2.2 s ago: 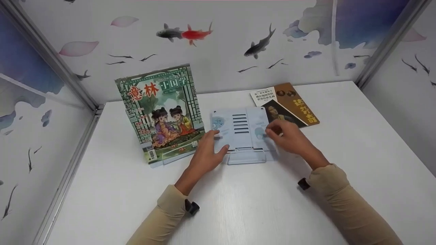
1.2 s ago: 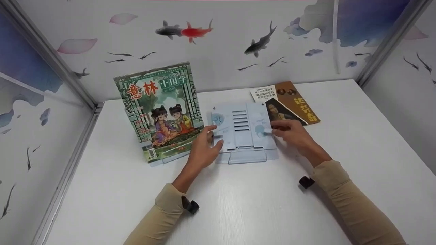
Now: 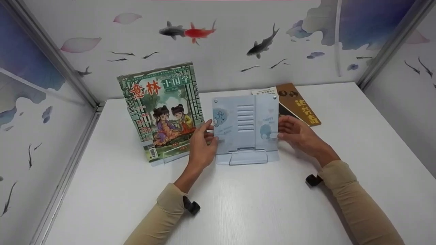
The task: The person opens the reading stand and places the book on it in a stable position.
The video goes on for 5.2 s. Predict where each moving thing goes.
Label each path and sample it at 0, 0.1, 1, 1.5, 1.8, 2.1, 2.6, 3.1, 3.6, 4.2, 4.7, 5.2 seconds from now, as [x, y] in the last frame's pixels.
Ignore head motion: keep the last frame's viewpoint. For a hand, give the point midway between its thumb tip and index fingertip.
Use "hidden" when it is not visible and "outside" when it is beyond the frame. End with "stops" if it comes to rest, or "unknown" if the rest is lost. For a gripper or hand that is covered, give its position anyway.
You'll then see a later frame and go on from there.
light blue folding reading stand: [246, 127] [246, 127] [248, 127] [247, 127] [244, 131] [240, 134] [234, 136] [235, 137] [233, 139] [233, 139] [232, 139] [236, 140]
left hand: [218, 129] [220, 130] [218, 126] [221, 116] [225, 109] [226, 105] [230, 101] [244, 118] [238, 118] [238, 118] [240, 118] [246, 119]
right hand: [279, 130] [280, 130] [283, 132] [279, 139] [266, 147] [253, 157] [241, 162] [241, 162] [255, 157] [262, 158] stops

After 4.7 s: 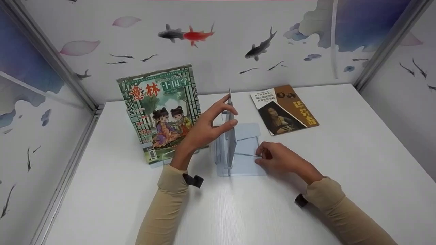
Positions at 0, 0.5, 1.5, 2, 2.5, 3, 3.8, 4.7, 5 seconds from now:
light blue folding reading stand: [232, 140] [235, 141] [244, 146] [243, 141] [243, 139] [244, 138] [248, 137] [252, 133] [252, 131]
left hand: [239, 119] [245, 120] [264, 124] [254, 120] [241, 120] [242, 121] [233, 123] [227, 125] [227, 128]
right hand: [260, 159] [260, 160] [260, 160] [260, 157] [242, 167] [241, 162] [255, 152] [273, 145] [277, 142]

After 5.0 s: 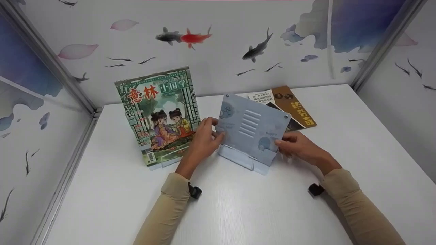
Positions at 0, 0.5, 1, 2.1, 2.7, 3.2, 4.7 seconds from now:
light blue folding reading stand: [250, 132] [244, 128] [238, 122] stops
brown and white book with portrait cover: [287, 107] [287, 107] [287, 107] [289, 111] [296, 119] [296, 122] [303, 125]
left hand: [225, 129] [221, 134] [215, 130] [239, 132] [286, 147] [290, 144] [289, 142]
right hand: [275, 143] [276, 134] [272, 131] [297, 126] [307, 141] [317, 133] [328, 146]

